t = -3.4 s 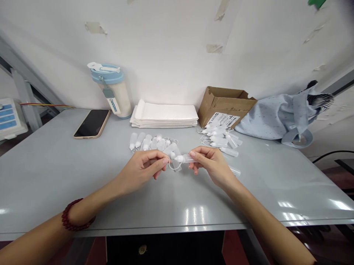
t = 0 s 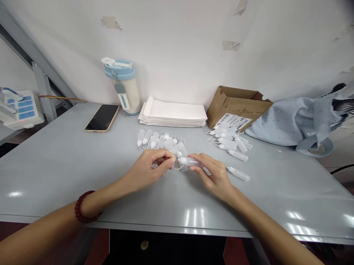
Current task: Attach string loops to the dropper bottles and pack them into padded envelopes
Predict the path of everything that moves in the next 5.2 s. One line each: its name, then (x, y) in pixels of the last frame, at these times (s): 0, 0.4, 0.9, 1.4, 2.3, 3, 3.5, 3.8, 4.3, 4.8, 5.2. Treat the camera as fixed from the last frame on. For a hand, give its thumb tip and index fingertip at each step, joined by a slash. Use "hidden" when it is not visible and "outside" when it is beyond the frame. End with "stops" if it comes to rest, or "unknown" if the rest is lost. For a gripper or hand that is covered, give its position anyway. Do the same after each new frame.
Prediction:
translucent dropper bottle with white cap and string loop: (189, 161) (191, 160) (189, 162) (189, 163) (191, 161) (189, 166) (188, 163) (159, 130) (159, 138) stops
translucent dropper bottle with white cap and string loop: (238, 173) (238, 173) (238, 173) (238, 173) (238, 173) (238, 173) (238, 173) (239, 173) (239, 173) (229, 166) (211, 162)
left hand: (174, 161)/(174, 169) (171, 154)/(171, 163) (174, 159)/(173, 166) (174, 159)/(173, 168) (173, 154)/(170, 164) (176, 162)/(173, 170) (173, 160)/(169, 169) (149, 135)/(147, 142) (155, 143)/(145, 153) (160, 146)/(148, 160) (168, 156)/(163, 163)
right hand: (193, 166)/(187, 158) (194, 165)/(189, 157) (192, 167)/(187, 160) (191, 168)/(185, 160) (192, 166)/(187, 158) (190, 170)/(184, 162) (191, 167)/(187, 157) (212, 149)/(211, 145) (228, 166)/(232, 161) (222, 166)/(224, 165) (205, 162)/(199, 163)

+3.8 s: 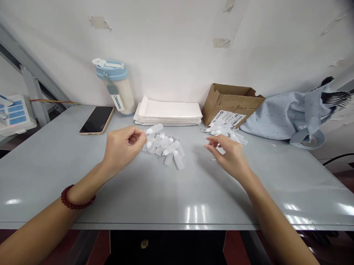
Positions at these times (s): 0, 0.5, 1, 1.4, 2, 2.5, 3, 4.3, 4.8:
translucent dropper bottle with white cap and string loop: (154, 130) (154, 137) stops
translucent dropper bottle with white cap and string loop: (234, 169) (235, 169) (225, 162) (207, 159) (193, 170) (193, 167) (192, 167) (190, 171) (190, 171)
left hand: (145, 135)/(143, 142) (151, 143)/(141, 153) (155, 145)/(144, 160) (164, 155)/(159, 162) (171, 162)/(174, 159) (169, 161)/(171, 163) (172, 164)/(176, 167) (172, 167)/(176, 171) (172, 169)/(176, 172)
right hand: (208, 146)/(206, 142) (224, 162)/(228, 157) (218, 162)/(221, 162) (201, 160)/(195, 161) (188, 170)/(181, 169) (188, 168)/(180, 166) (187, 169)/(178, 166) (185, 172)/(180, 174) (185, 172)/(180, 175)

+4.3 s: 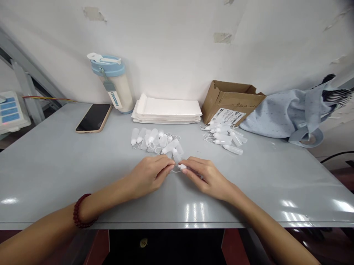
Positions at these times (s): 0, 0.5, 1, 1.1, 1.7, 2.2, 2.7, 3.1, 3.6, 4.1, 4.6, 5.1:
translucent dropper bottle with white cap and string loop: (189, 169) (189, 169) (189, 169) (190, 169) (190, 169) (189, 173) (189, 174) (190, 171) (190, 169) (187, 158) (187, 161) (186, 163)
left hand: (171, 166)/(175, 170) (171, 167)/(175, 171) (172, 167)/(175, 169) (172, 167)/(176, 167) (171, 167)/(173, 170) (171, 170)/(172, 177) (172, 172)/(172, 179) (174, 170)/(175, 173) (172, 166)/(173, 170) (168, 162)/(169, 168) (170, 165)/(170, 171) (169, 165)/(170, 171)
right hand: (184, 170)/(179, 172) (184, 171)/(179, 173) (184, 171)/(177, 171) (185, 171)/(177, 169) (185, 171)/(178, 169) (183, 175)/(176, 174) (183, 176)/(175, 177) (184, 174)/(175, 170) (183, 173)/(179, 166) (190, 160)/(185, 158) (189, 163)/(183, 159) (188, 164)/(182, 160)

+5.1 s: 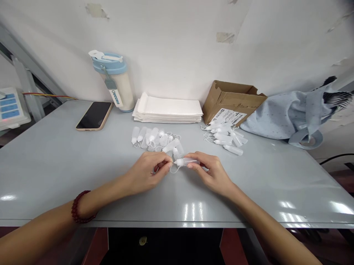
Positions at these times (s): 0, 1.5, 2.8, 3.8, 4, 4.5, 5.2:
translucent dropper bottle with white cap and string loop: (186, 162) (186, 163) (185, 162) (185, 163) (185, 163) (185, 155) (176, 150)
left hand: (169, 164)/(171, 170) (170, 165)/(172, 171) (169, 163)/(168, 172) (171, 166)/(171, 173) (171, 166)/(172, 174) (171, 162)/(170, 168) (166, 157)/(155, 167)
right hand: (188, 163)/(182, 159) (186, 165)/(180, 161) (186, 164)/(181, 160) (185, 164)/(180, 161) (185, 165)/(180, 161) (190, 160)/(187, 154) (217, 147)/(214, 140)

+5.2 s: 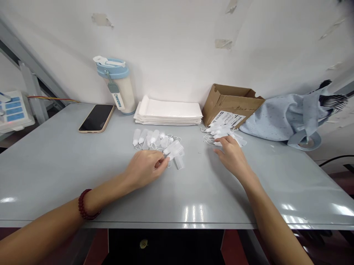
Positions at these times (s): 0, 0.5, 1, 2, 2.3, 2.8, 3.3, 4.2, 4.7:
translucent dropper bottle with white cap and string loop: hidden hidden hidden (223, 140) (198, 152) (194, 156) (196, 156) (191, 161) (191, 162)
left hand: (166, 158)/(156, 168) (165, 156)/(154, 167) (166, 156)/(154, 168) (166, 157)/(155, 168) (169, 160)/(169, 159) (170, 159)/(172, 162) (169, 157)/(175, 159) (171, 160)/(173, 168) (172, 160)/(174, 168)
right hand: (216, 149)/(214, 142) (220, 149)/(213, 145) (224, 150)/(213, 146) (225, 144)/(220, 138) (201, 154)/(196, 148) (198, 160)/(191, 154) (199, 159)/(193, 153) (193, 166)/(187, 160) (193, 167)/(186, 161)

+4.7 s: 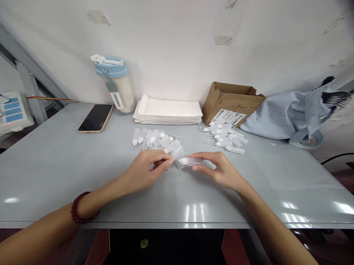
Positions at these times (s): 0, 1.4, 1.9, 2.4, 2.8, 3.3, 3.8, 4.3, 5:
right hand: (193, 166)/(187, 160) (188, 170)/(181, 166) (187, 171)/(182, 170) (188, 169)/(183, 165) (188, 168)/(183, 164) (187, 169)/(182, 163) stops

